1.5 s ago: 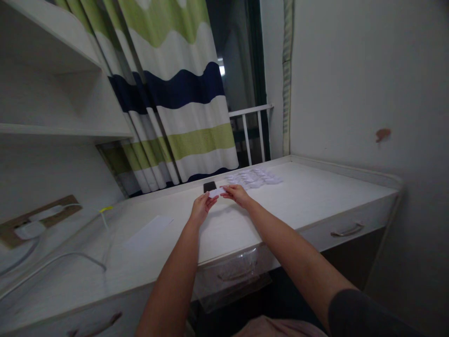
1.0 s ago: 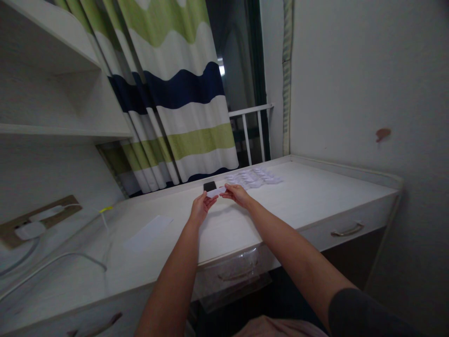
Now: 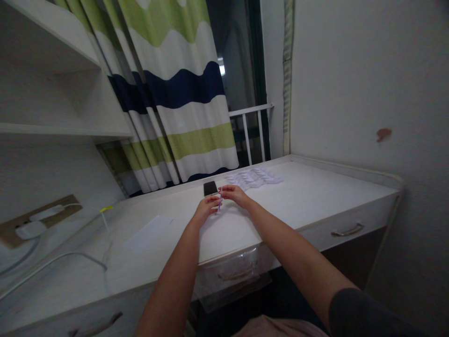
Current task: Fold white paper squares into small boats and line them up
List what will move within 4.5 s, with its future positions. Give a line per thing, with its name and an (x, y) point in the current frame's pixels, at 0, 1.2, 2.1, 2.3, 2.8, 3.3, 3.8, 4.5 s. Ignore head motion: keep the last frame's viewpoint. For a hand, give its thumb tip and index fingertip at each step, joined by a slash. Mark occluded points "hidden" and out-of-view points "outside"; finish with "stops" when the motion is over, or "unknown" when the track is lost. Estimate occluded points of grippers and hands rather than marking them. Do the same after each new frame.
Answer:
left hand: (221, 201)/(220, 200) (220, 199)/(216, 199) (218, 200)/(216, 197) (217, 200)/(216, 197) (216, 201)/(215, 197) (215, 199)/(215, 197) (214, 196)/(213, 196) (211, 195)/(210, 196)
right hand: (220, 194)/(219, 190) (219, 197)/(216, 194) (219, 199)/(216, 196) (220, 199)/(216, 196) (220, 199)/(217, 196) (219, 197)/(217, 195) (223, 189)/(223, 190) (228, 187)/(228, 188)

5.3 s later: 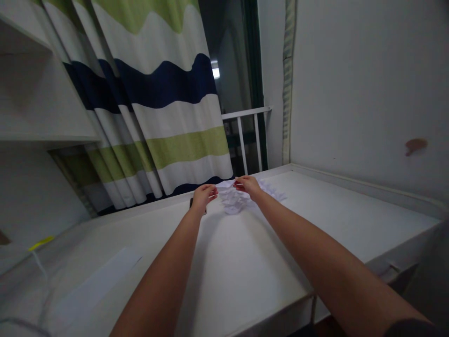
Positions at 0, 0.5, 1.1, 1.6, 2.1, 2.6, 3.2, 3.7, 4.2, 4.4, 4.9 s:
white paper boat: (225, 185) (256, 170) (270, 170) (271, 174) (270, 176) (270, 176) (270, 175) hidden hidden hidden hidden
left hand: (216, 186)/(214, 187) (250, 170)/(248, 170) (263, 173)/(263, 172) (264, 175)/(265, 175) (262, 176)/(264, 176) (262, 177)/(264, 176) (261, 170)/(262, 170) (246, 172)/(247, 172) (199, 209)/(197, 209) (184, 227)/(182, 228) (181, 242)/(183, 240)
right hand: (235, 179)/(236, 181) (264, 165)/(266, 165) (277, 167)/(278, 167) (277, 170)/(277, 171) (276, 172)/(276, 173) (276, 173)/(275, 173) (279, 169)/(280, 170) (268, 165)/(268, 166) (225, 191)/(223, 193) (208, 208)/(206, 210) (204, 226)/(203, 229)

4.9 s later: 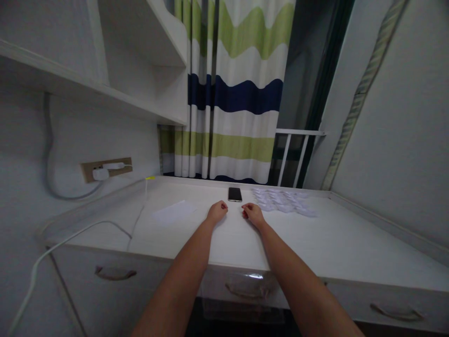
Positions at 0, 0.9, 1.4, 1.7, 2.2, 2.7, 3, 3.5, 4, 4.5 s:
white paper sheet: (173, 213) (173, 213) (184, 209) (185, 209) (181, 207) (182, 196) (220, 200) (237, 203) (239, 202) (240, 200)
left hand: (225, 211)/(227, 210) (194, 211)/(190, 208) (186, 204)/(186, 207) (187, 202)/(185, 207) (180, 198)/(181, 201) (182, 187)/(184, 188) (211, 184)/(212, 186) (223, 189)/(225, 193) (231, 198)/(229, 200) (232, 199)/(232, 196)
right hand: (243, 207)/(242, 209) (243, 207)/(241, 210) (243, 207)/(241, 209) (242, 207)/(241, 209) (243, 207)/(241, 210) (242, 208)/(241, 210) (242, 201)/(240, 202) (245, 201)/(246, 202) (246, 204)/(248, 202) (249, 203)/(247, 198)

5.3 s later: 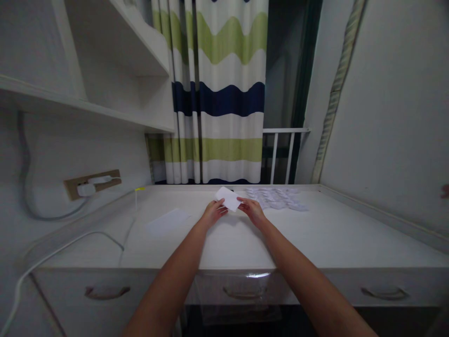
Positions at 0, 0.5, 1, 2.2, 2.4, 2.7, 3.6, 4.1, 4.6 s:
white paper sheet: (229, 199) (232, 206) (233, 209) (232, 208) (231, 206) (232, 206) (228, 201) (232, 207) (233, 209)
left hand: (225, 200)/(224, 199) (230, 207)/(228, 204) (232, 208)/(230, 210) (231, 208)/(229, 210) (230, 206)/(228, 209) (229, 206)/(227, 209) (225, 202)/(224, 204) (230, 207)/(230, 207) (232, 209)/(231, 210)
right hand: (242, 202)/(239, 200) (237, 206)/(238, 205) (235, 209)/(237, 210) (237, 208)/(240, 211) (236, 209)/(239, 213) (236, 209)/(240, 213) (235, 212)/(238, 210) (238, 206)/(241, 207) (238, 207)/(241, 207)

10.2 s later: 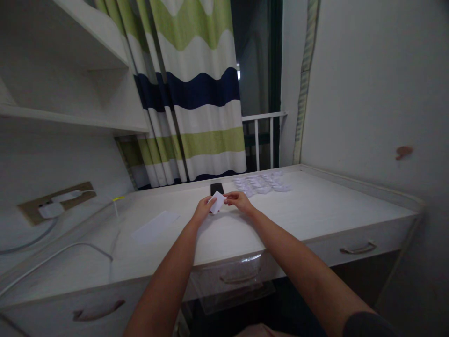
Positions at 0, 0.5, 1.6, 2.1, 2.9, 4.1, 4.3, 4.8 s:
white paper sheet: (217, 201) (217, 202) (216, 210) (216, 211) (217, 208) (219, 206) stops
right hand: (224, 202)/(222, 197) (224, 201)/(223, 200) (222, 204)/(223, 205) (222, 205)/(223, 206) (222, 204)/(224, 204) (225, 200)/(226, 201) (228, 195)/(227, 197) (225, 195)/(224, 197)

